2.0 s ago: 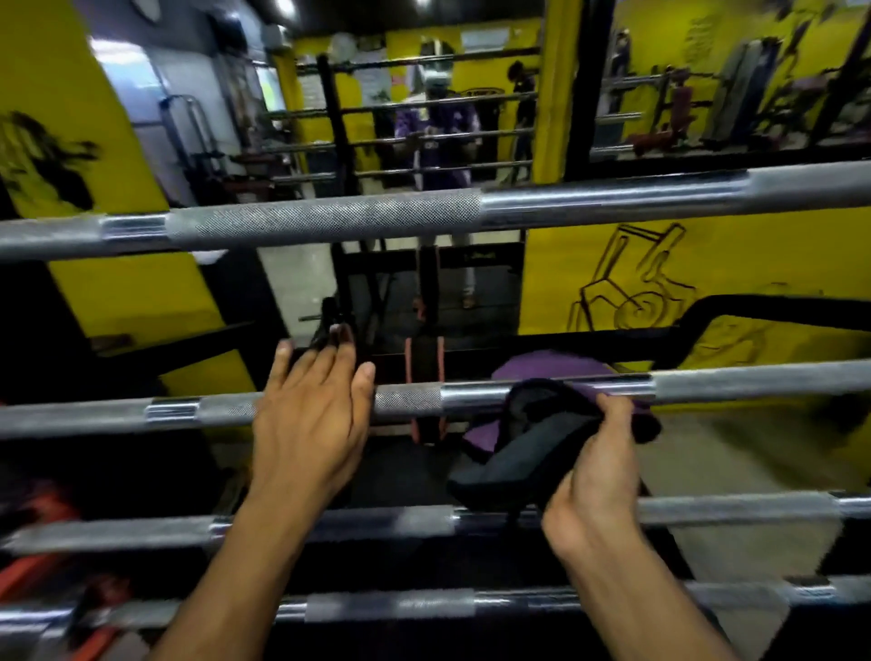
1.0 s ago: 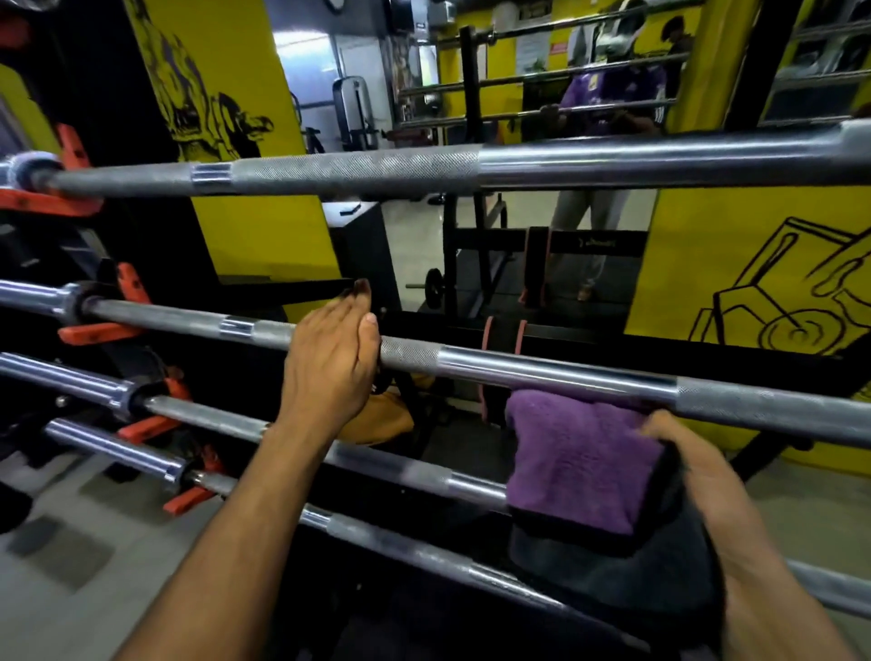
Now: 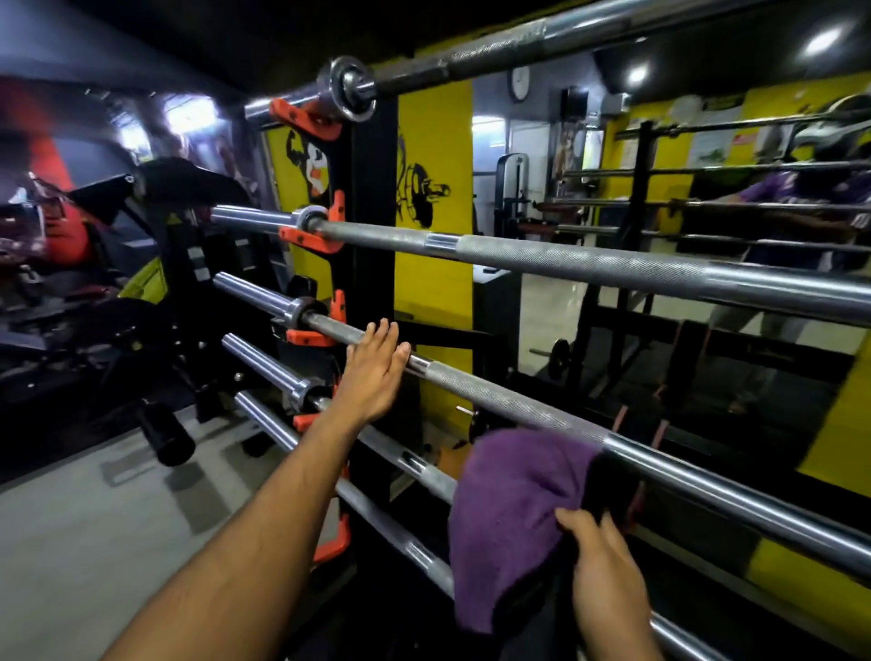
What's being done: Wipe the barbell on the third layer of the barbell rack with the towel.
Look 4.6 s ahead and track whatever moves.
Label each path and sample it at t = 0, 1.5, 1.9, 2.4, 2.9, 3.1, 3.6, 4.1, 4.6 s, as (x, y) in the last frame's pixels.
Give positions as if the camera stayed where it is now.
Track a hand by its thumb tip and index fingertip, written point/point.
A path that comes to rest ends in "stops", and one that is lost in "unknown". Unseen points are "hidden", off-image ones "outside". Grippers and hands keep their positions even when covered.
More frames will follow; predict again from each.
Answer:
purple and dark grey towel: (531, 532) (449, 434) (549, 501) (426, 449) (402, 290) (368, 358) (323, 331) (334, 334) (337, 331)
left hand: (404, 347)/(393, 326) (388, 340)/(380, 328) (389, 340)/(380, 326) (389, 346)/(386, 326) (302, 308)/(298, 295) (303, 305)/(301, 291) (298, 298)/(311, 303) (302, 292)/(317, 313) (307, 295)/(320, 313)
right hand: (569, 496)/(562, 453) (460, 411)/(463, 411) (575, 488)/(535, 454) (448, 426)/(440, 416) (379, 346)/(368, 285) (365, 391)/(351, 344) (328, 347)/(314, 308) (350, 357)/(329, 314) (342, 347)/(324, 312)

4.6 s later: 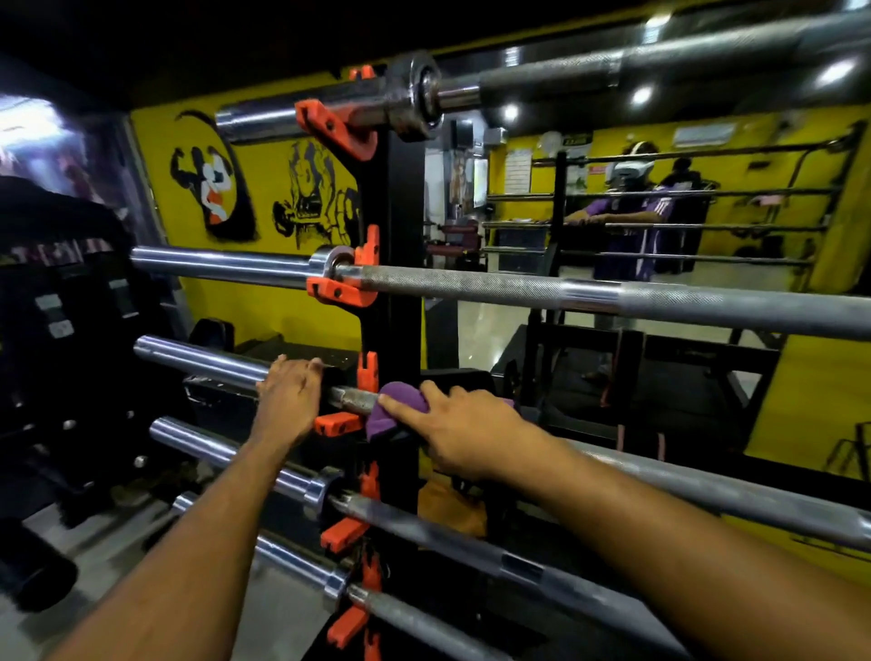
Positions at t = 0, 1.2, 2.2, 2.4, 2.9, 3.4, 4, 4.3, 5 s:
purple and dark grey towel: (401, 412) (370, 402) (446, 482) (378, 452) (480, 501) (371, 451) (489, 531) (371, 468) outside
left hand: (313, 360)/(317, 378) (319, 360)/(321, 378) (315, 361)/(322, 381) (314, 364)/(319, 384) (307, 372)/(314, 384) (307, 372)/(314, 384) (306, 370)/(324, 381) (311, 372)/(313, 387) outside
right hand: (414, 432)/(379, 389) (382, 416)/(350, 377) (467, 445)/(463, 448) (399, 424)/(376, 431) (493, 456)/(479, 442) (383, 429)/(377, 431) (509, 482)/(515, 480) (386, 435)/(379, 431) outside

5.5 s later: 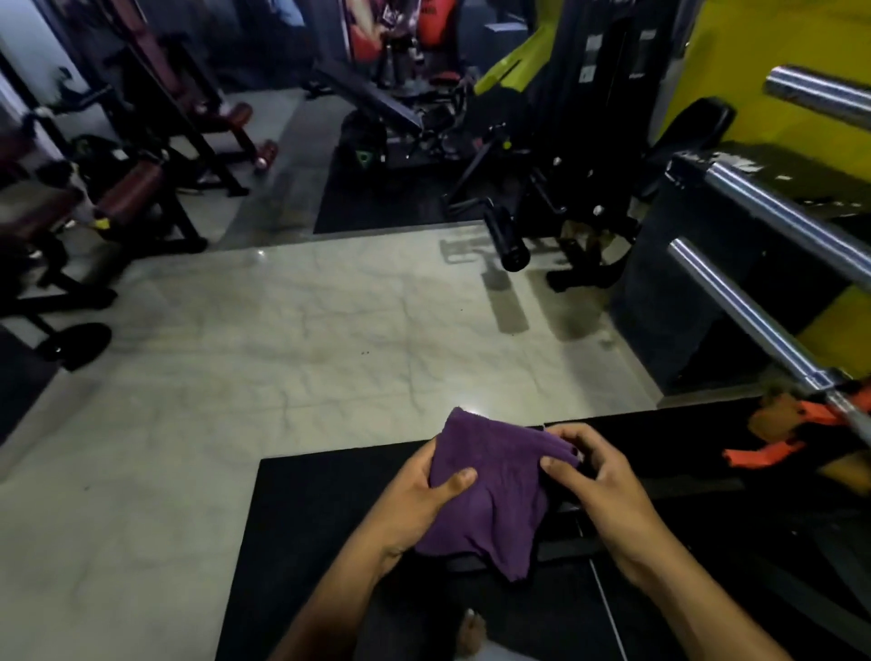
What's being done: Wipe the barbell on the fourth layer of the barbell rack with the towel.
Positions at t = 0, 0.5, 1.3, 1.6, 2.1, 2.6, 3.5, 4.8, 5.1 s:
purple and dark grey towel: (497, 491) (369, 402) (383, 273) (414, 246) (570, 213) (806, 160) outside outside outside
left hand: (474, 472)/(472, 439) (385, 382)/(383, 364) (376, 285)/(385, 272) (436, 228)/(441, 225) (588, 202)/(616, 199) (727, 134)/(778, 106) outside outside (849, 111)/outside
right hand: (535, 459)/(533, 436) (395, 364)/(386, 340) (390, 247)/(396, 226) (443, 216)/(459, 194) (532, 205)/(618, 204) (791, 138)/outside outside outside outside

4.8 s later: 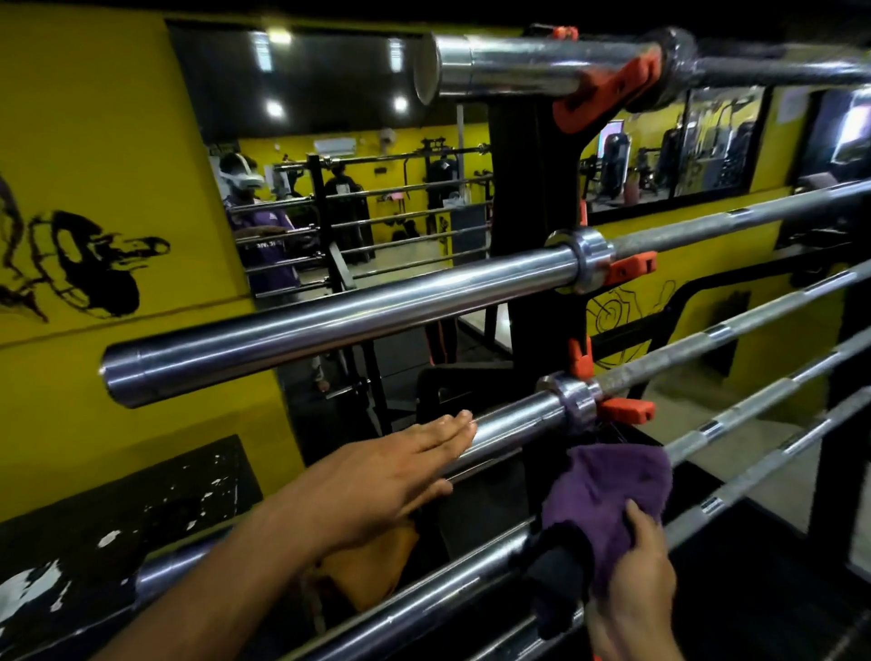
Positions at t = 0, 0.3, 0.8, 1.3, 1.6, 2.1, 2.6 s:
purple and dark grey towel: (599, 518) (521, 464) (567, 432) (501, 408) (488, 412) (481, 423) (484, 411)
left hand: (448, 489)/(481, 424) (383, 507)/(431, 451) (356, 518)/(396, 449) (274, 603)/(315, 508) (266, 587)/(310, 494) (219, 604)/(295, 489) (225, 596)/(303, 486)
right hand: (613, 486)/(597, 458) (572, 444)/(553, 440) (543, 430)/(557, 389) (476, 390)/(505, 399) (480, 408)/(486, 411) (455, 393)/(483, 404) (470, 407)/(487, 413)

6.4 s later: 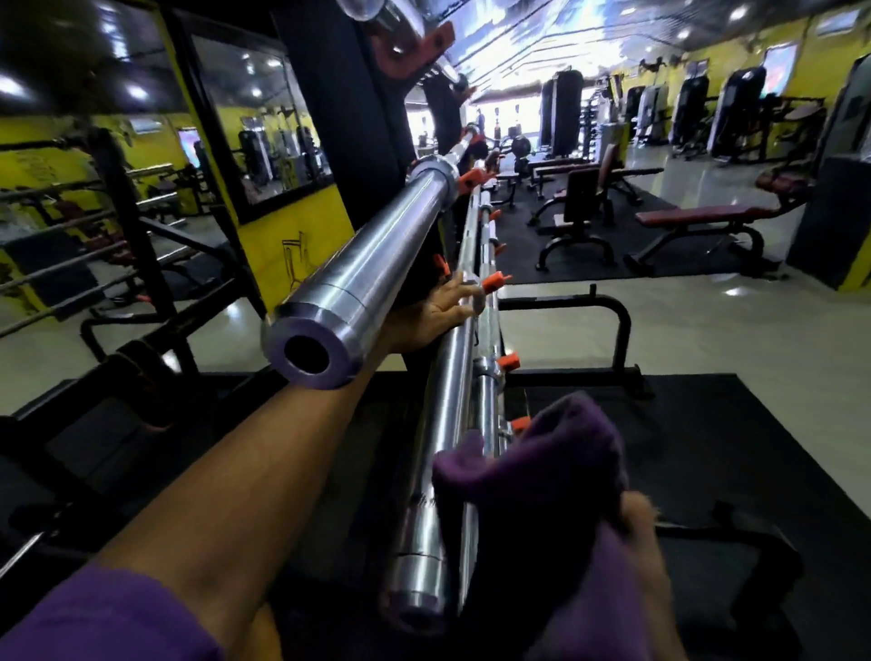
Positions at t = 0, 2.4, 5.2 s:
purple and dark grey towel: (538, 525) hidden outside
left hand: (463, 309)/(471, 289) (498, 454)/(453, 365) (515, 295)/(453, 218)

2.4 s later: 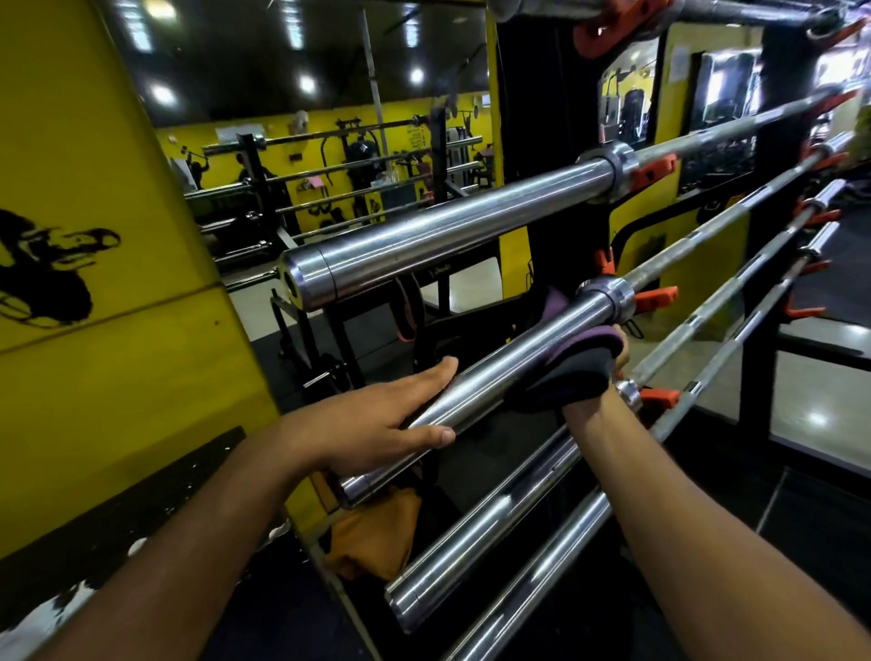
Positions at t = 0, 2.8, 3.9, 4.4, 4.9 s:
left hand: (455, 431)/(464, 346) (444, 290)/(455, 215) unknown

